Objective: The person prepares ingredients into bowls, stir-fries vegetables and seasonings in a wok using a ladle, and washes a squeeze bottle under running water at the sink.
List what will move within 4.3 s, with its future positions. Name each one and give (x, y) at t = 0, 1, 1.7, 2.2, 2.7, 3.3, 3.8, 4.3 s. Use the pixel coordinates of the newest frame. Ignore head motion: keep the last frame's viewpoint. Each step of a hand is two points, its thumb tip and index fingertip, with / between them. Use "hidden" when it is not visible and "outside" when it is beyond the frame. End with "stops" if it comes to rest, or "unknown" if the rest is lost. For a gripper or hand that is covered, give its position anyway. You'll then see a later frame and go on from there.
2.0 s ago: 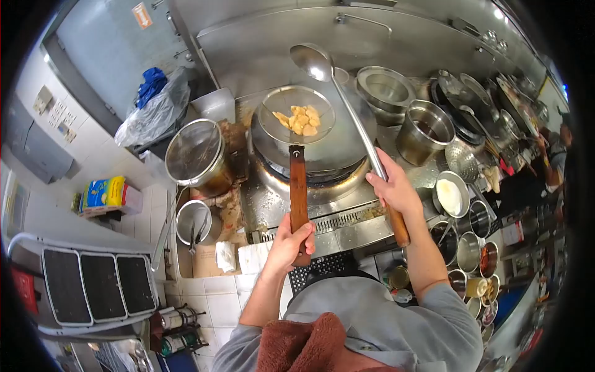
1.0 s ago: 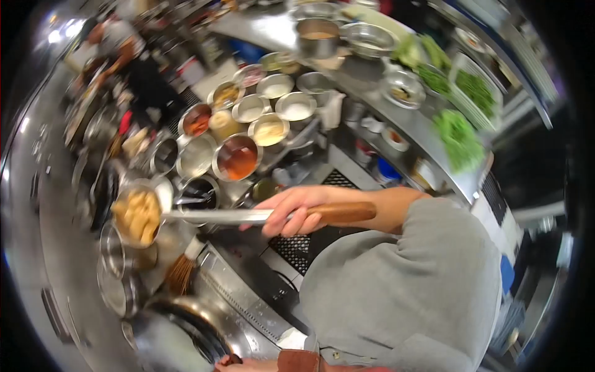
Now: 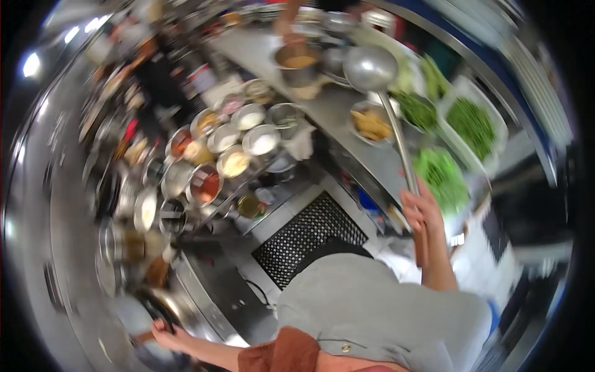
long steel ladle with wooden handle: (398, 144) (136, 292) (125, 298) (112, 335) (129, 310) (131, 313) (113, 310) (140, 312)
wire mesh strainer with wooden handle: (139, 339) outside outside outside outside outside outside outside
left hand: (151, 323)/(157, 329) outside (191, 361)/(194, 365) (199, 367)/(202, 370) (207, 371)/outside (198, 360)/(197, 362) (204, 359)/(205, 363) (197, 360)/(197, 363)
right hand: (407, 197)/(403, 174) (151, 289)/(149, 286) (127, 287)/(129, 290) (103, 324)/(112, 333) (136, 303)/(132, 301) (126, 303)/(132, 309) (121, 309)/(117, 309) (146, 308)/(140, 307)

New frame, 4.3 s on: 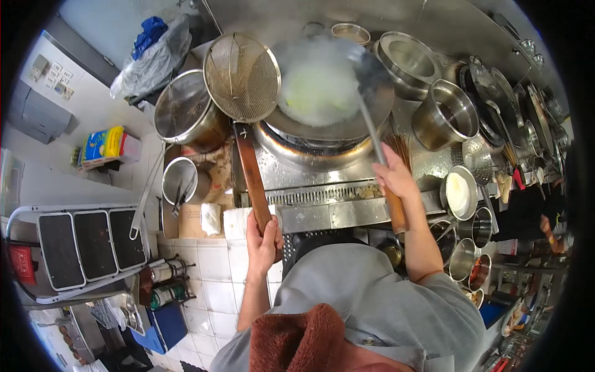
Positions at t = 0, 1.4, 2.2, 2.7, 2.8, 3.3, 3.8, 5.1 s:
long steel ladle with wooden handle: (374, 141) (361, 152) (396, 159) (421, 172) (424, 174) (426, 199) (413, 204) (396, 160)
wire mesh strainer with wooden handle: (243, 130) (246, 213) stops
large black wok: (323, 90) (323, 90) (319, 85) (321, 91) (324, 98) (330, 111) (330, 100) (317, 89)
small white cloth: (211, 219) (211, 209) (307, 146) (330, 163) (330, 172) (339, 191) (337, 161) (327, 144)
sliced green vegetables: (311, 98) (311, 98) (311, 98) (329, 100) (326, 103) (321, 127) (328, 111) (320, 94)
left hand: (272, 222)/(266, 211) (220, 214)/(204, 204) (304, 131)/(311, 135) (330, 153)/(336, 153) (327, 158)/(333, 159) (338, 178)/(339, 178) (334, 148)/(340, 148) (322, 131)/(328, 132)
right hand: (378, 166)/(379, 142) (384, 193)/(379, 160) (394, 204)/(402, 180) (419, 219)/(425, 190) (419, 221)/(427, 192) (415, 243)/(427, 214) (406, 244)/(417, 215) (394, 191)/(402, 168)

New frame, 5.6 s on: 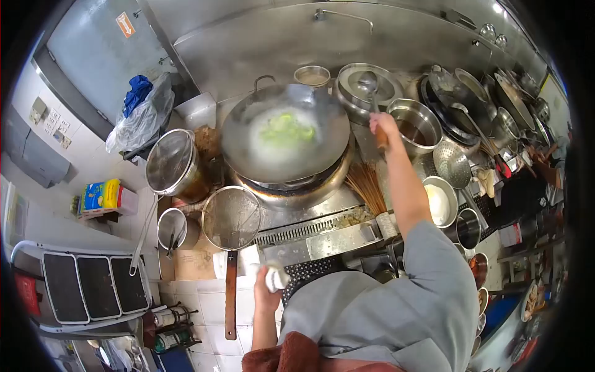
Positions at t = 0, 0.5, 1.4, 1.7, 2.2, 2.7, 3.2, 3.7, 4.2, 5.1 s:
long steel ladle with wooden handle: (375, 107) (390, 127) (356, 180) (346, 198) (362, 205) (346, 197) (344, 200) (344, 189) (362, 202) (354, 212)
large black wok: (285, 133) (285, 133) (285, 133) (281, 134) (284, 134) (286, 132) (286, 132) (286, 132) (289, 138) (286, 162)
small white cloth: (274, 278) (284, 267) (282, 260) (290, 186) (286, 193) (281, 227) (281, 216) (280, 185) (295, 199) (282, 244)
sliced green vegetables: (285, 130) (285, 130) (285, 130) (285, 130) (287, 138) (286, 139) (283, 143) (279, 142) (287, 142) (261, 184)
left hand: (263, 266)/(272, 262) (288, 265)/(289, 246) (273, 244)/(288, 242) (284, 174)/(295, 177) (282, 178)/(292, 178) (275, 216)/(287, 213) (266, 206)/(283, 202) (280, 173)/(286, 174) (290, 189)/(293, 188) (278, 237)/(281, 235)
right hand: (372, 113)/(375, 115) (413, 131)/(402, 132) (360, 215)/(364, 190) (349, 237)/(358, 211) (367, 232)/(360, 211) (342, 234)/(354, 212) (348, 242)/(354, 219) (345, 225)/(351, 201) (363, 243)/(370, 216) (360, 259)/(365, 230)

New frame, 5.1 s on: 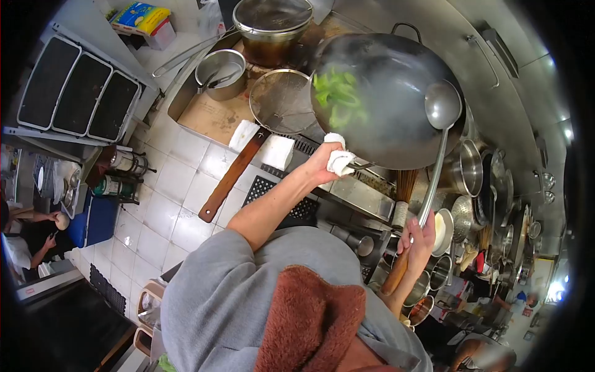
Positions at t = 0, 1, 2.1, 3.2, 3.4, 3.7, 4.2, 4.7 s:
long steel ladle with wooden handle: (434, 181) (434, 164) (422, 141) (481, 208) (487, 216) (497, 216) (419, 143) (404, 130)
large black wok: (387, 100) (387, 92) (391, 75) (389, 84) stops
small white cloth: (339, 158) (332, 156) (350, 150) (378, 121) (363, 129) (313, 160) (349, 193) (327, 280)
sliced green vegetables: (338, 97) (309, 97) (293, 104) stops
left hand: (342, 149)/(346, 149) (335, 147)/(338, 146) (350, 143)/(357, 140) (383, 108)/(387, 113) (370, 118)/(368, 120) (322, 162)/(317, 153) (348, 210)/(369, 181) (325, 287)/(337, 280)
right hand: (414, 220)/(426, 202) (410, 206)/(426, 187) (398, 178)/(418, 160) (482, 215)/(482, 220) (489, 223)/(488, 229) (499, 236)/(498, 239) (414, 160)/(424, 146) (354, 328)/(353, 319)

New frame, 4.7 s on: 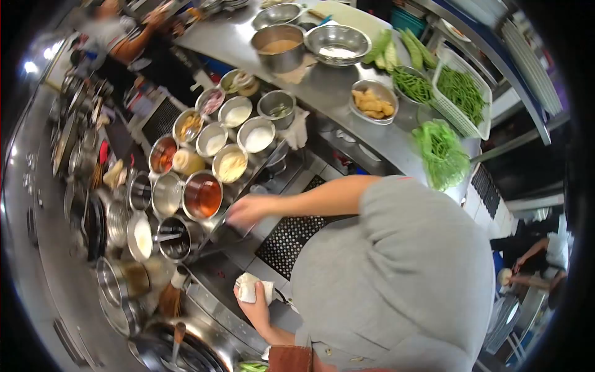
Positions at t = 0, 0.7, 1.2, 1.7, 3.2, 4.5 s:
long steel ladle with wooden handle: (176, 352) (176, 352) (176, 352) (176, 352) (176, 352) (173, 335)
wire mesh strainer with wooden handle: (265, 367) (265, 367) (265, 367) outside (276, 367) (276, 367)
small white cloth: (253, 288) (251, 293) (306, 364) outside outside outside
small steel bowl: (374, 102) (378, 92) (212, 207) (157, 303) outside outside
golden fried food pieces: (373, 103) (377, 95) (218, 205) (164, 289) (221, 367) (184, 364)
sliced green vegetables: (252, 367) (252, 367) (252, 367) outside (186, 365) (186, 365)
left hand: (256, 284)/(244, 279) (255, 286)/(247, 284) (298, 369)/(296, 361) outside outside outside
right hand: (232, 218)/(233, 219) (395, 99)/(392, 100) (234, 180)/(226, 176) (159, 270)/(159, 271) outside (191, 334)/(175, 328)

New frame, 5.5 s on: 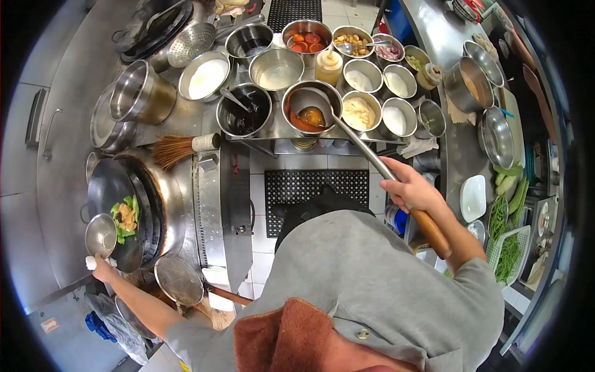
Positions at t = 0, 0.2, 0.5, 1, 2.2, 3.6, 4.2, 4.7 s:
long steel ladle with wooden handle: (372, 158) (378, 152) (342, 136) (132, 199) (92, 118) (142, 226) hidden hidden
small white cloth: (94, 262) (95, 266) (102, 268) (103, 245) (151, 342) (207, 236) (389, 186) (280, 217)
small steel bowl: (100, 236) (102, 240) (108, 240) (114, 223) (133, 318) (240, 215) (524, 166) hidden
left hand: (98, 252)/(101, 258) (98, 255)/(101, 263) (105, 257)/(107, 258) (107, 240)/(105, 248) (145, 330)/(143, 332) (227, 235)/(219, 224) (397, 195)/(392, 176) (287, 213)/(281, 203)
right hand: (383, 187)/(379, 163) (394, 184)/(385, 160) (382, 171)/(364, 146) (141, 220)/(135, 202) (91, 117)/(94, 113) (233, 196)/(242, 183) (526, 184)/(524, 181) (526, 143)/(524, 140)

